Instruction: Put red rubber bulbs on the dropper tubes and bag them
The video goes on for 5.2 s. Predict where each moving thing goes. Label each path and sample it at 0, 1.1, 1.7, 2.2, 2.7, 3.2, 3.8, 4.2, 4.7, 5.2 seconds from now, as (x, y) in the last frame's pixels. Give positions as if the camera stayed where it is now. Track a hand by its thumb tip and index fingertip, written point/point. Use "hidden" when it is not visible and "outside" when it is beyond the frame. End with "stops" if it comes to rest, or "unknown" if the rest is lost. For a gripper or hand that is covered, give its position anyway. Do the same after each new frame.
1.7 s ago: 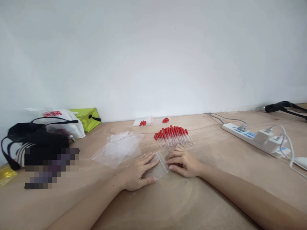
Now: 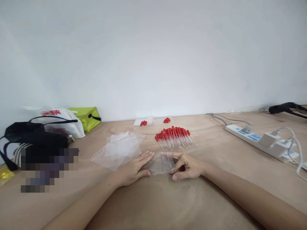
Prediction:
clear zip bag: (159, 165) hidden (162, 166) (160, 165) (163, 159) stops
dropper with red bulb: hidden (175, 133) (174, 153) (161, 166) (163, 162) stops
dropper with red bulb: hidden hidden hidden hidden hidden (170, 134) (187, 147) (172, 155) (162, 161) (162, 161)
right hand: (175, 183)/(169, 178) (177, 123)/(177, 124) (182, 144)/(184, 147) (171, 163)/(171, 161) (177, 143)/(175, 142) (168, 129)/(167, 129) (195, 137)/(196, 140) (178, 151)/(180, 149) (176, 139)/(175, 141) (171, 129)/(171, 130)

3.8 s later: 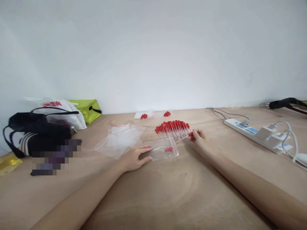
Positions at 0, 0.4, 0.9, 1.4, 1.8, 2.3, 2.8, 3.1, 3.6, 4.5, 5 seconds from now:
dropper with red bulb: (185, 137) (170, 144) (161, 150) (161, 150) (161, 150) (161, 150) (161, 150) hidden hidden hidden hidden
dropper with red bulb: hidden hidden hidden (173, 127) (183, 125) (181, 140) (178, 143) (166, 148) (161, 151) stops
dropper with red bulb: hidden hidden hidden hidden hidden hidden hidden hidden hidden (178, 128) (178, 120)
right hand: (193, 129)/(194, 132) (176, 142)/(178, 140) (175, 131)/(174, 134) (170, 122)/(170, 123) (188, 116)/(188, 116) (188, 132)/(190, 133) (185, 135)/(187, 136) (173, 144)/(176, 142) (174, 155)/(172, 147) (176, 127)/(176, 124) (177, 121)/(178, 115)

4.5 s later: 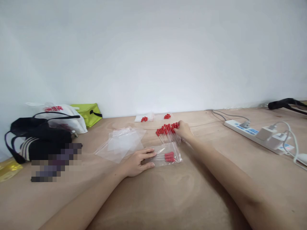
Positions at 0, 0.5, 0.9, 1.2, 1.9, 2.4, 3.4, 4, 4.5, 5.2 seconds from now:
dropper with red bulb: (179, 130) (179, 123) (189, 137) (183, 142) (167, 151) (165, 152) (165, 152) (165, 152) hidden hidden
dropper with red bulb: hidden hidden hidden hidden hidden hidden (190, 136) (182, 142) (171, 148) (164, 152)
right hand: (177, 130)/(176, 126) (177, 124)/(179, 117) (187, 134)/(193, 130) (184, 138)/(187, 137) (174, 147)/(176, 146) (180, 141)/(179, 142) (188, 133)/(195, 126) (183, 138)/(187, 138) (175, 145)/(180, 143) (174, 149)/(175, 147)

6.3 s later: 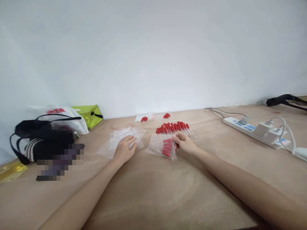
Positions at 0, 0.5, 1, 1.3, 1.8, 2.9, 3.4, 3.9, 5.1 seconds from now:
clear zip bag: (161, 146) (145, 138) stops
clear zip bag: (126, 143) (127, 141) (155, 151) (158, 158) (158, 155) (159, 157) (161, 156) (163, 156) (166, 155)
dropper with red bulb: hidden hidden hidden hidden hidden hidden (178, 132) (176, 127) (167, 151)
left hand: (138, 143)/(138, 140) (127, 143)/(128, 145) (153, 161)/(161, 157) (153, 154)/(157, 144) (155, 152)/(156, 143) (149, 162)/(154, 150) (150, 163)/(156, 152) (149, 164)/(153, 155) (152, 165)/(153, 150)
right hand: (170, 136)/(175, 140) (154, 136)/(154, 136) (176, 150)/(172, 143) (176, 154)/(169, 150) (170, 155)/(172, 153) (177, 176)/(165, 158) (176, 131)/(175, 128) (177, 128)/(179, 117) (175, 150)/(176, 149)

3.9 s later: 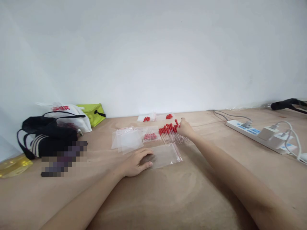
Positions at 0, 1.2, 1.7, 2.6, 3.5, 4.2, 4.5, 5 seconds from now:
dropper with red bulb: (179, 128) (169, 151) (167, 155) stops
dropper with red bulb: hidden hidden (179, 132) (190, 134) (174, 148) (167, 153) stops
right hand: (179, 128)/(182, 118) (177, 150)/(178, 150) (177, 131)/(177, 130) (194, 124)/(196, 122) (179, 144)/(184, 143) (179, 145)/(181, 149) (183, 130)/(183, 129) (185, 125)/(186, 125)

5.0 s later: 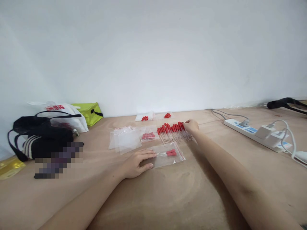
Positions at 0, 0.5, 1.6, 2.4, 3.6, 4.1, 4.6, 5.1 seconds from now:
dropper with red bulb: (187, 130) (190, 126) (169, 151) (165, 152) (165, 152) hidden hidden hidden
dropper with red bulb: hidden hidden hidden (186, 131) (188, 138) (177, 144) (168, 149) (165, 153)
right hand: (183, 124)/(184, 125) (189, 118)/(189, 117) (175, 148)/(177, 148) (184, 129)/(184, 129) (186, 135)/(191, 132) (179, 140)/(182, 139) (175, 143)/(174, 143) (175, 145)/(178, 149)

